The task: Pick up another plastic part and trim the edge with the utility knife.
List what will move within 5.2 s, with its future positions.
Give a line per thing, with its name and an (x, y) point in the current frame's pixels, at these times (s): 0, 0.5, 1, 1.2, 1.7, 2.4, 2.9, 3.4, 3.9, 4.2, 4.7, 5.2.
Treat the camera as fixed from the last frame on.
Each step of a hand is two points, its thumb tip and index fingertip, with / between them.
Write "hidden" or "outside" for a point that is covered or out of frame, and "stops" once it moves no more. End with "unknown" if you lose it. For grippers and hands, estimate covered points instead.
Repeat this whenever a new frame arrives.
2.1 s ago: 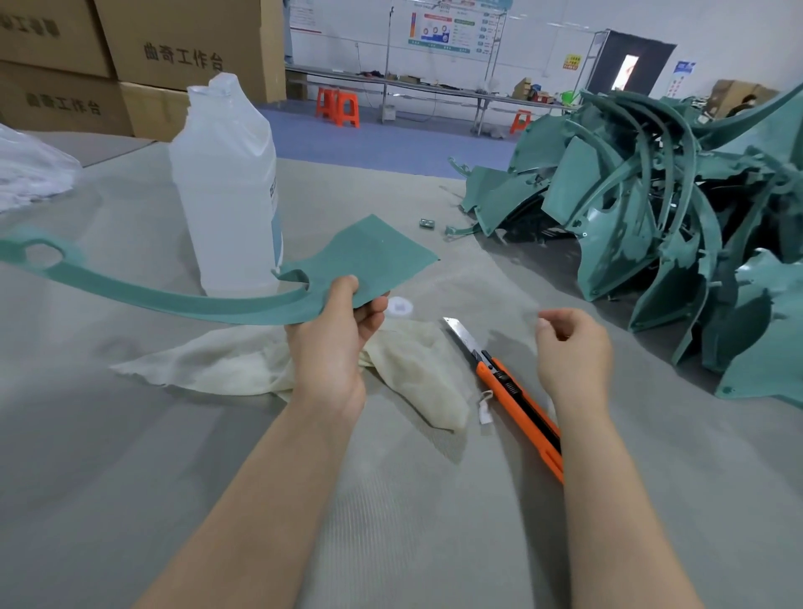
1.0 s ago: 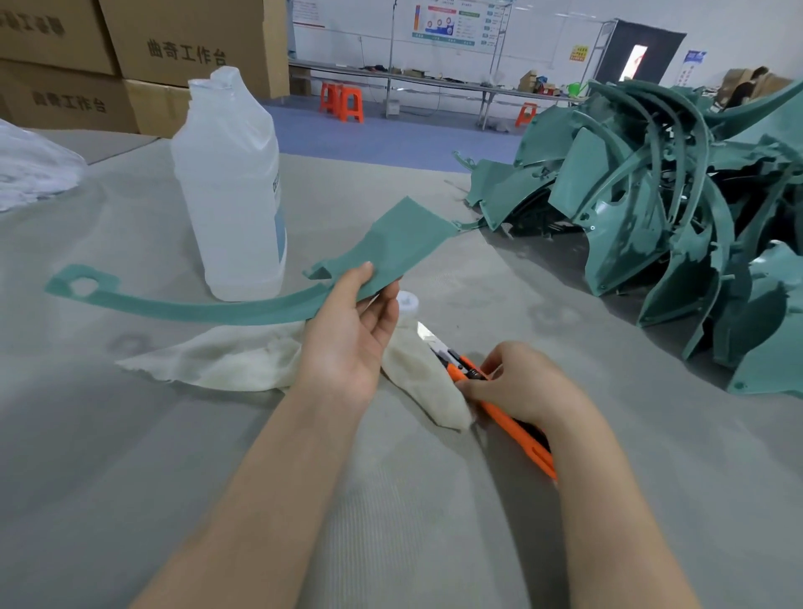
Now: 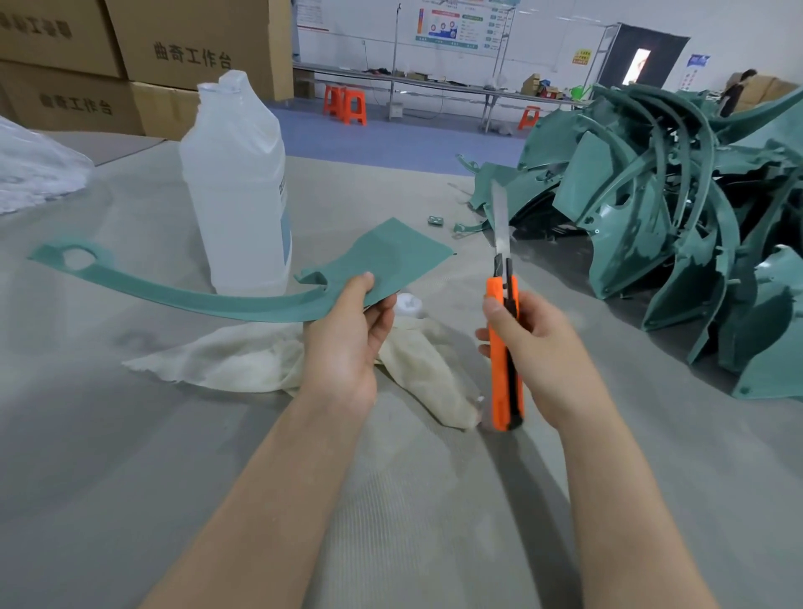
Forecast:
green curved plastic part: (331, 289) (338, 289) (340, 292) (339, 291) (344, 292) (437, 313) (442, 342) (379, 313) (386, 311) (384, 310) (385, 309) (364, 318)
orange utility knife: (504, 314) (488, 324) (485, 325) (466, 328) (436, 341) (549, 312) (550, 287) (480, 338) (463, 340) (451, 343) (447, 342) (424, 348)
left hand: (370, 273)/(366, 267) (377, 275)/(375, 269) (384, 277)/(391, 273) (385, 276)/(392, 272) (385, 277)/(399, 278) (403, 287)/(432, 307) (472, 299)/(483, 299) (402, 279)/(409, 278) (413, 281)/(416, 278) (408, 281)/(411, 283) (409, 276)/(415, 279) (394, 287)/(407, 280)
right hand: (488, 295)/(481, 302) (477, 279)/(482, 326) (466, 282)/(476, 331) (440, 293)/(464, 341) (407, 316)/(432, 359) (516, 278)/(541, 297) (512, 266)/(538, 285) (467, 285)/(478, 342) (454, 296)/(458, 342) (443, 300)/(450, 350) (441, 295)/(438, 344) (409, 316)/(426, 364)

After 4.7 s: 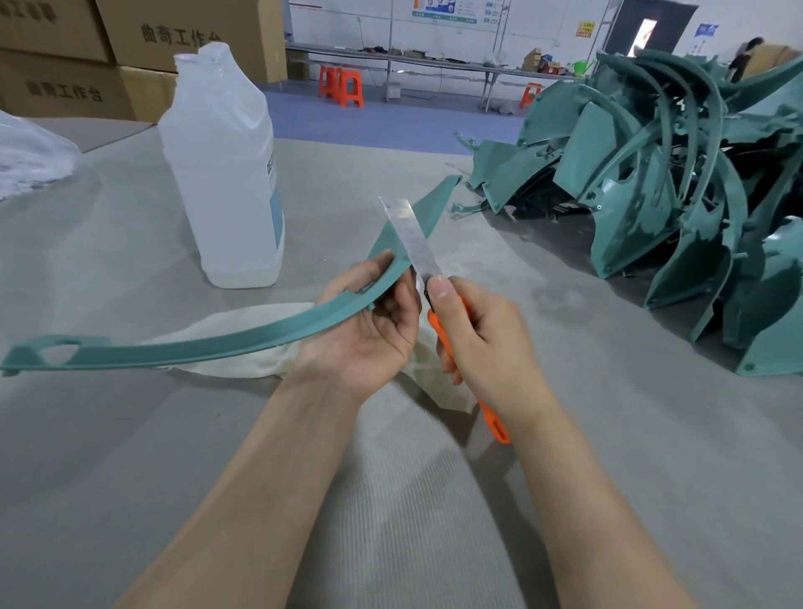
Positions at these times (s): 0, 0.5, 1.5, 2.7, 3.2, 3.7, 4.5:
green curved plastic part: (376, 289) (355, 298) (371, 290) (370, 288) (369, 285) (366, 285) (381, 283)
orange utility knife: (442, 321) (417, 328) (426, 322) (426, 322) (438, 315) (423, 323) (457, 295)
left hand: (401, 254)/(408, 256) (386, 266)/(399, 258) (395, 256)/(395, 259) (390, 252)/(394, 258) (399, 246)/(403, 251) (390, 252)/(390, 256) (411, 249)/(419, 261)
right hand: (434, 273)/(433, 324) (401, 295)/(421, 345) (423, 278)/(430, 330) (421, 275)/(427, 330) (438, 268)/(444, 326) (416, 281)/(428, 332) (451, 261)/(452, 310)

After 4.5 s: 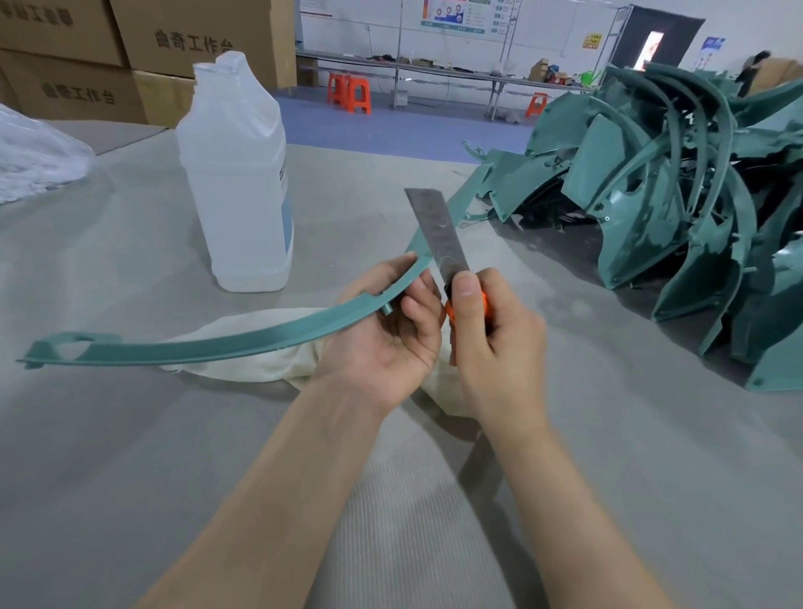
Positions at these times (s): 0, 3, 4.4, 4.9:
green curved plastic part: (393, 291) (357, 360) hidden hidden
orange utility knife: (467, 305) (426, 350) (441, 330) (423, 350)
left hand: (423, 259)/(430, 270) (362, 293)/(388, 327) unknown
right hand: (462, 271)/(461, 319) (395, 327)/(398, 379) (426, 298)/(414, 333) (389, 324)/(399, 370)

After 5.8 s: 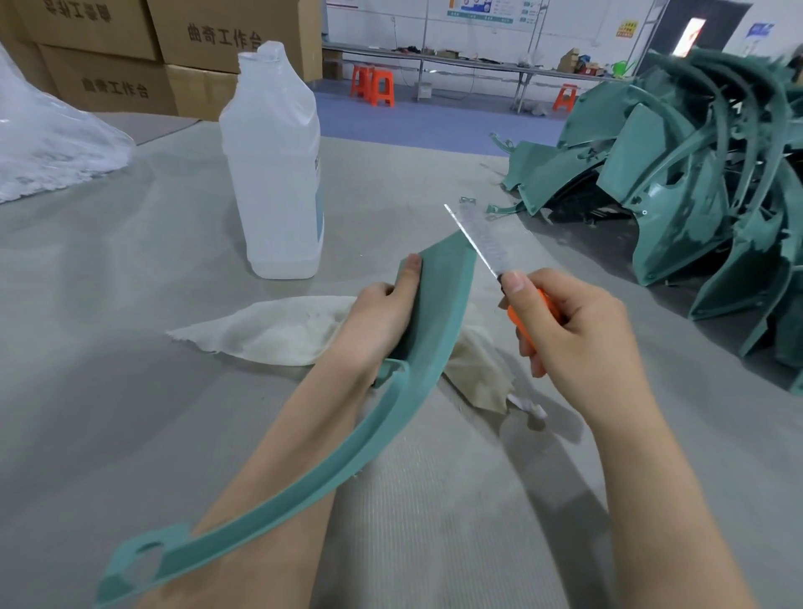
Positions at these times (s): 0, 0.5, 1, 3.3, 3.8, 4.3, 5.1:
green curved plastic part: (422, 370) (402, 357) (365, 357) hidden hidden (397, 347) (408, 353)
orange utility knife: (524, 308) (491, 330) (456, 363) (460, 335) (456, 341) (494, 325) (519, 330)
left hand: (416, 250)/(422, 306) (395, 256)/(400, 310) (366, 236)/(380, 286) unknown
right hand: (513, 267)/(506, 316) (466, 306)/(464, 337) (419, 358)/(446, 391) (439, 303)/(442, 346) (435, 312)/(446, 360) (486, 275)/(466, 324) (473, 311)/(486, 335)

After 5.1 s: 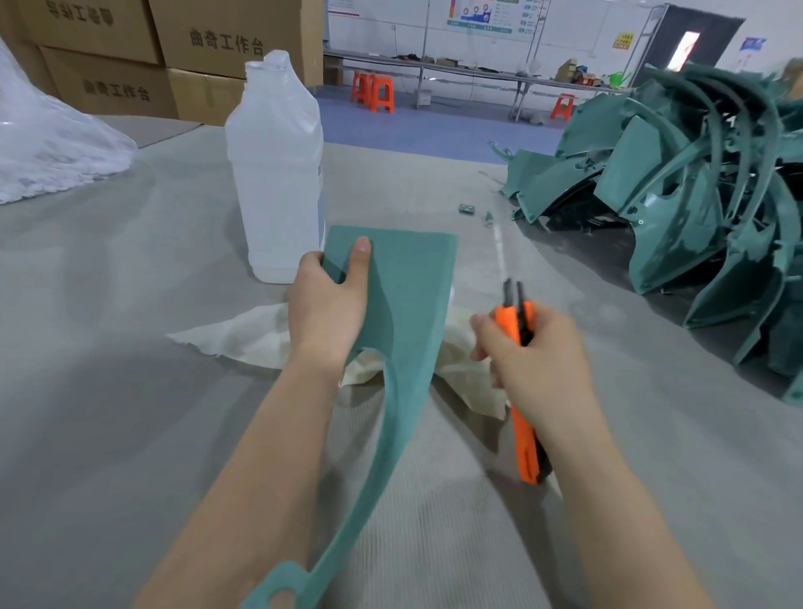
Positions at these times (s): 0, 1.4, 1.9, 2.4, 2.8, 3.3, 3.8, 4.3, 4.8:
green curved plastic part: (408, 358) (396, 349) (375, 334) (373, 349) (376, 337) (504, 293) (451, 276) (466, 274) (441, 266)
orange utility knife: (518, 337) (476, 338) (446, 379) (456, 360) (432, 394) (564, 311) (536, 330) (522, 326) (475, 344)
left hand: (360, 234)/(347, 256) (384, 248)/(394, 296) (361, 237)/(375, 288) (353, 239)/(368, 289) (332, 237)/(364, 285) (447, 254)/(408, 271) (443, 265)/(456, 305) (464, 268)/(456, 300) (440, 261)/(437, 285)
right hand: (473, 317)/(486, 342) (454, 313)/(482, 367) (399, 370)/(443, 400) (419, 347)/(453, 389) (386, 395)/(419, 412) (523, 286)/(543, 318) (543, 269)/(523, 332) (514, 282)/(514, 344) (461, 314)/(478, 367)

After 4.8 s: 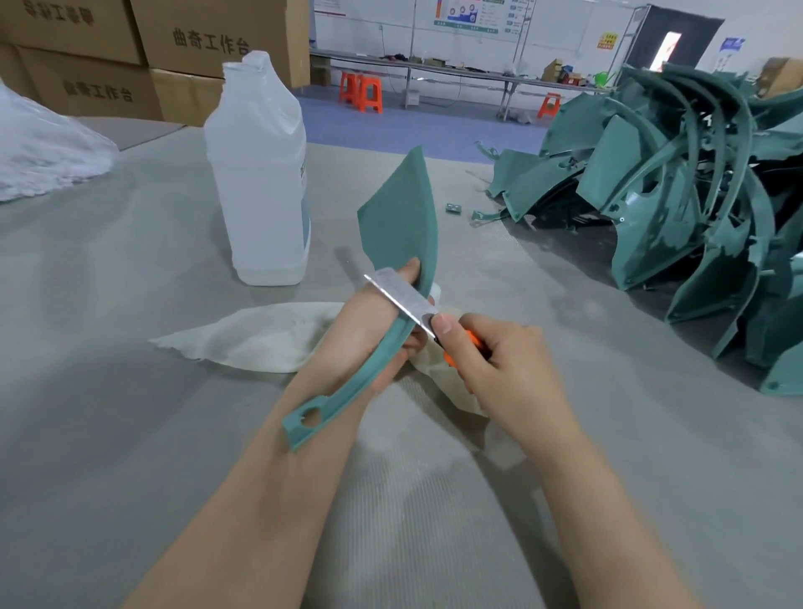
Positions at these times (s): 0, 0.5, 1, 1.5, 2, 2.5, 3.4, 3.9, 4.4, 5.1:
green curved plastic part: (424, 266) (412, 262) (389, 258) (370, 262) (395, 256) (395, 257) (459, 278) (466, 294) (416, 287) (386, 279)
orange utility knife: (458, 343) (447, 345) (421, 362) (363, 450) (455, 345) (437, 355) (508, 318) (522, 295) (506, 313) (436, 347)
left hand: (423, 261)/(420, 285) (405, 254)/(402, 279) (387, 246)/(392, 282) (371, 256)/(376, 272) (407, 250)/(397, 276) (384, 246)/(391, 278) (450, 269)/(466, 306) (457, 267)/(461, 310) (412, 260)/(417, 271) (389, 252)/(392, 267)
right hand: (442, 313)/(463, 366) (424, 321)/(451, 375) (391, 344)/(428, 390) (315, 445)/(380, 462) (441, 314)/(456, 365) (419, 318)/(437, 382) (508, 275)/(496, 318) (487, 285)/(502, 294) (503, 268)/(504, 322) (405, 324)/(437, 370)

